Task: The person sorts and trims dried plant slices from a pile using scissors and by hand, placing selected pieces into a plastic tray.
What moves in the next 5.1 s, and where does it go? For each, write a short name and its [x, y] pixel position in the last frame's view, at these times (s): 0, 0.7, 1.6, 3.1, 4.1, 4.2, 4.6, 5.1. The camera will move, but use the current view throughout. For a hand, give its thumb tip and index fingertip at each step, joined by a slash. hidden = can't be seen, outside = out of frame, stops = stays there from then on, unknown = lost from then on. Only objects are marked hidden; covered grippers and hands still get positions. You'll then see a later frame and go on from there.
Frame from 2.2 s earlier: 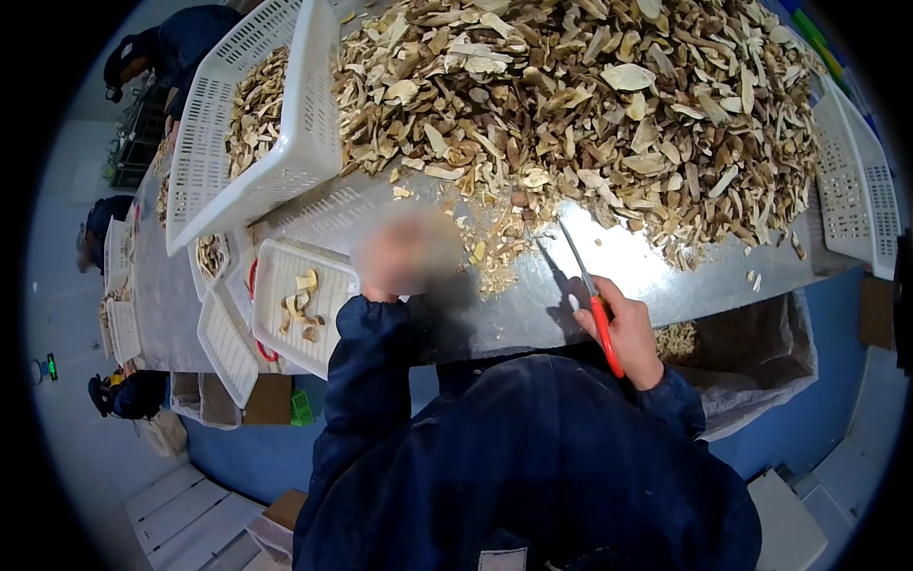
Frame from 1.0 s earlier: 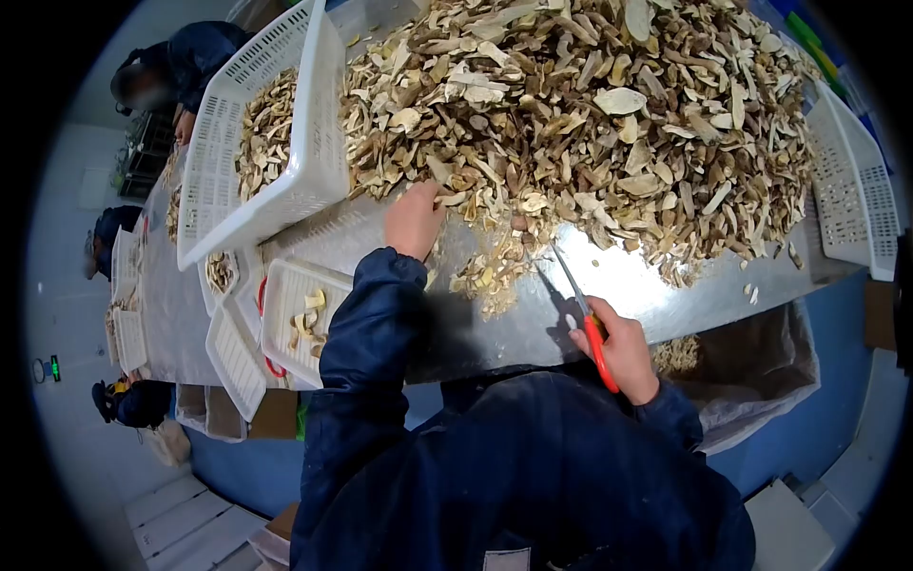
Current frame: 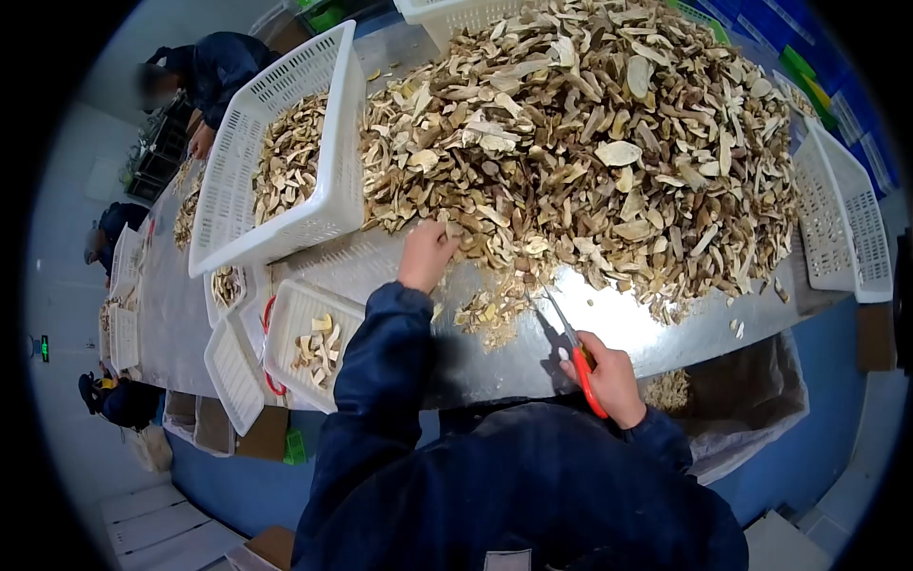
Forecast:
red-handled scissors: [575, 347] [580, 345] [580, 344] [576, 343] [578, 345] [577, 343] [573, 337] [548, 346]
handful of tan dried slices: hidden hidden hidden [437, 247] [448, 223] [438, 229] [454, 283] [510, 325]
left hand: [453, 242]/[448, 233] [471, 252]/[464, 249] [473, 257]/[469, 254] [429, 228]/[438, 222] [454, 229]/[459, 219] [449, 231]/[459, 231] [447, 268]/[458, 260] [497, 293]/[504, 288]
right hand: [563, 364]/[578, 338] [565, 363]/[576, 337] [566, 362]/[580, 337] [565, 363]/[579, 337] [563, 364]/[579, 338] [564, 365]/[579, 338] [552, 368]/[569, 323] [527, 371]/[546, 322]

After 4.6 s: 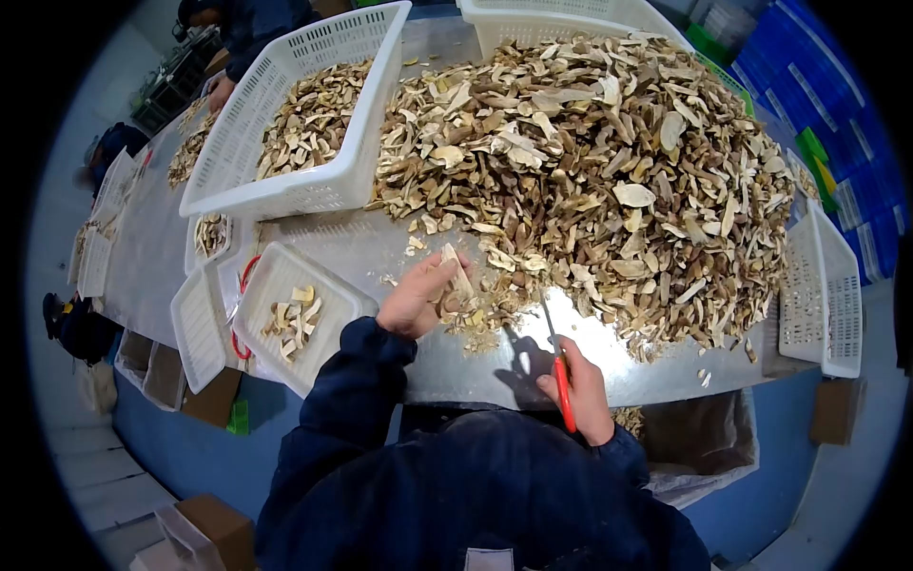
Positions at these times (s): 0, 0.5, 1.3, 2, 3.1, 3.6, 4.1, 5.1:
red-handled scissors: [558, 355] [534, 360] [583, 357] [574, 366] [578, 365] [576, 364] [576, 364] [560, 370]
handful of tan dried slices: [456, 281] [502, 333] hidden hidden hidden hidden hidden hidden
small dried plant pieces: hidden hidden hidden hidden hidden [523, 281] [473, 282] [518, 315]
left hand: [454, 265]/[465, 260] [496, 300]/[504, 296] [441, 286]/[447, 275] [485, 269]/[477, 274] [516, 249]/[514, 253] [530, 286]/[536, 278] [491, 270]/[495, 261] [524, 326]/[526, 324]
right hand: [534, 381]/[556, 342] [511, 381]/[536, 337] [562, 366]/[575, 348] [554, 379]/[573, 358] [561, 378]/[580, 356] [559, 376]/[578, 355] [557, 379]/[574, 357] [538, 397]/[568, 351]

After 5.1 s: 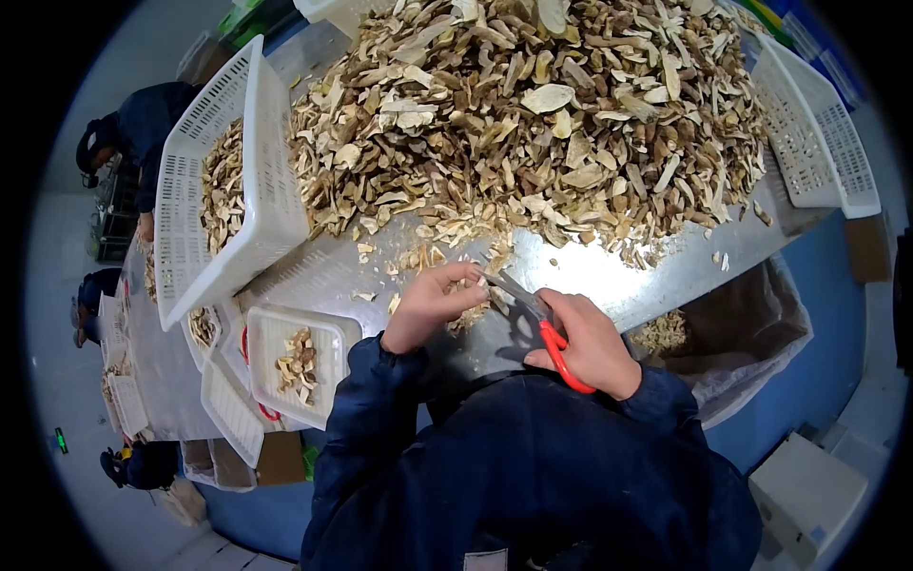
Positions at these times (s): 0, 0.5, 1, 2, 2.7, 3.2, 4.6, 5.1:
red-handled scissors: [542, 321] [553, 308] [568, 302] [564, 303] [561, 306] stops
left hand: [481, 292]/[487, 287] [324, 332]/[324, 315] [430, 223]/[430, 204] [459, 217]/[447, 210] [412, 237]/[424, 218] [438, 253]/[450, 244] [438, 218]/[440, 221] [447, 232]/[444, 227]
right hand: [529, 359]/[544, 297] [535, 333]/[549, 298] [550, 324]/[571, 292] [550, 324]/[567, 296] [547, 325]/[566, 294] [547, 329]/[565, 295] [552, 333]/[571, 303] [550, 332]/[567, 302]

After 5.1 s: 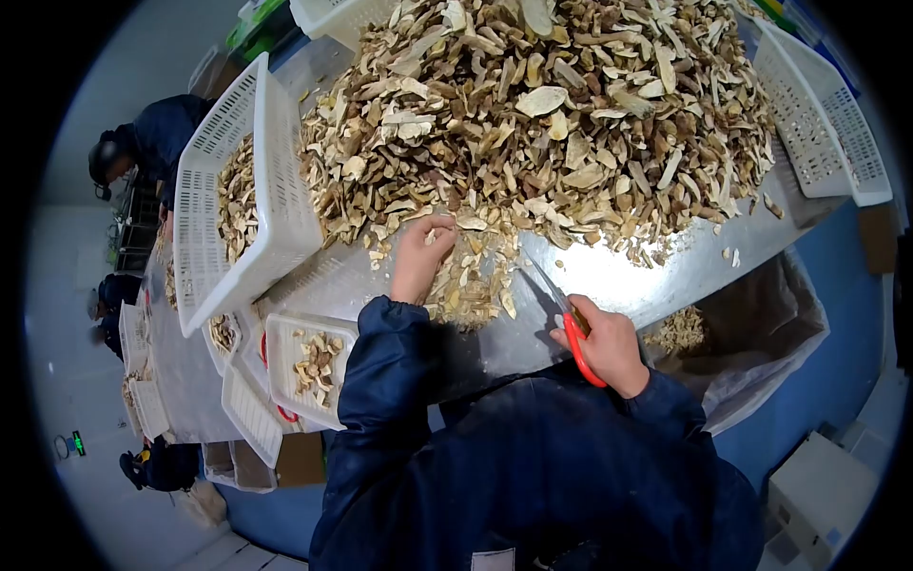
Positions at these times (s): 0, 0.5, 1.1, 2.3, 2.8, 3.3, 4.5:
small pale dried slice: hidden [452, 232] [484, 271] hidden hidden hidden hidden
bunch of cream dried slices: hidden hidden hidden [428, 236] [439, 248] [482, 293] hidden
left hand: [452, 237]/[449, 233] [463, 235]/[467, 221] [497, 268]/[489, 262] [419, 212]/[424, 208] [422, 225]/[446, 210] [488, 284]/[501, 296] [474, 212]/[451, 218]
right hand: [554, 333]/[571, 303] [556, 332]/[572, 301] [535, 346]/[555, 300] [548, 329]/[571, 298] [548, 329]/[567, 298] [540, 351]/[558, 296] [560, 343]/[580, 311]

